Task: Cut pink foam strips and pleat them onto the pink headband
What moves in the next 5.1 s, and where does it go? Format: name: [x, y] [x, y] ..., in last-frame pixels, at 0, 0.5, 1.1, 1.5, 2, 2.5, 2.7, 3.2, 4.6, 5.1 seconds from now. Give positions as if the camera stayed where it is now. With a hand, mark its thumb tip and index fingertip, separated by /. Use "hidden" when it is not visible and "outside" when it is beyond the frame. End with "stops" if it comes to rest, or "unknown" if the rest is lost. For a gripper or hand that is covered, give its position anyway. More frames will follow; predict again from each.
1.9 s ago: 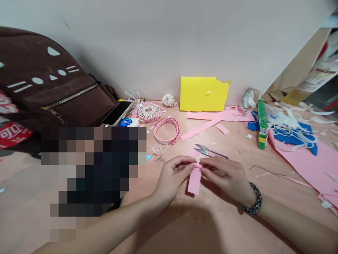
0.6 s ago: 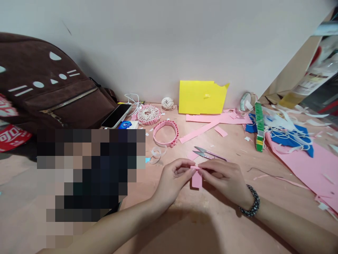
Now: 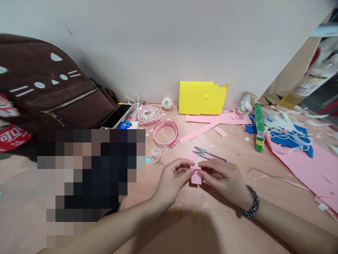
small pink foam strip: [196, 174] [195, 173] [194, 171] [194, 170] [194, 169] [206, 148] [213, 141] [234, 153] [227, 158] [229, 162]
pink pleated headband: [166, 134] [166, 134] [166, 134] [166, 134] [166, 134] [166, 134] [165, 134] [211, 157] [207, 160] [214, 164]
left hand: [198, 170]/[195, 167] [198, 170]/[194, 166] [198, 172]/[195, 167] [199, 172]/[195, 167] [197, 170]/[193, 166] [174, 153]/[176, 147] [167, 147]/[164, 151] [229, 173]/[219, 172] [242, 193]/[251, 171] [256, 204]/[259, 172]
right hand: [201, 171]/[196, 169] [200, 172]/[196, 170] [201, 173]/[196, 172] [201, 173]/[196, 172] [200, 173]/[196, 171] [209, 151]/[206, 150] [217, 142]/[211, 141] [239, 159]/[236, 151] [235, 164]/[229, 160] [241, 169]/[238, 168]

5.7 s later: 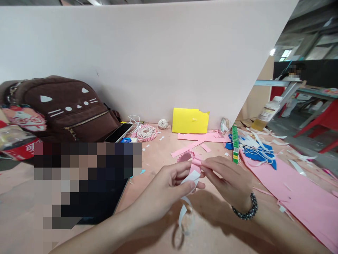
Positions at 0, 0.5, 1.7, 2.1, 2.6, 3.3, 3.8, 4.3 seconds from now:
small pink foam strip: [196, 162] [194, 163] [196, 179] [194, 173] [194, 175] [178, 156] [171, 148] [175, 151]
pink pleated headband: [187, 164] [188, 164] [195, 173] [191, 168] [193, 170] [180, 159] [171, 155] [180, 148]
metal thread snips: [191, 165] [191, 165] [191, 165] [191, 165] [191, 165] [191, 165] [200, 168] [203, 149]
left hand: [204, 184]/[209, 175] [203, 181]/[206, 173] [193, 177]/[198, 184] [193, 169]/[200, 178] [195, 171]/[201, 179] [181, 156]/[186, 166] [176, 151]/[173, 149] [178, 153]/[177, 152]
right hand: [207, 168]/[199, 166] [206, 175]/[196, 170] [200, 179]/[203, 170] [197, 174]/[200, 165] [197, 175]/[201, 168] [195, 169]/[199, 169] [198, 170]/[203, 170] [202, 154]/[201, 151]

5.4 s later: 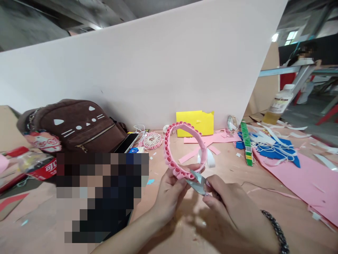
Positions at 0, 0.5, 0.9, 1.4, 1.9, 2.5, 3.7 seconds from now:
small pink foam strip: [190, 177] [191, 179] [192, 180] [190, 179] [190, 181] [192, 176] [198, 185]
pink pleated headband: [185, 150] [187, 151] [187, 151] [188, 150] [187, 151] [189, 149] [191, 173]
metal thread snips: [203, 186] [205, 185] [205, 186] [207, 185] [206, 185] [225, 142] [217, 165]
left hand: [188, 176]/[191, 172] [189, 177]/[191, 177] [190, 178]/[191, 180] [190, 177]/[190, 179] [190, 179]/[192, 177] [189, 173]/[192, 172] [197, 190]/[200, 190]
right hand: [202, 194]/[206, 198] [203, 195]/[205, 197] [204, 197]/[209, 198] [205, 193]/[211, 198] [204, 193]/[209, 198] [222, 151]/[222, 157] [202, 188]/[201, 185]

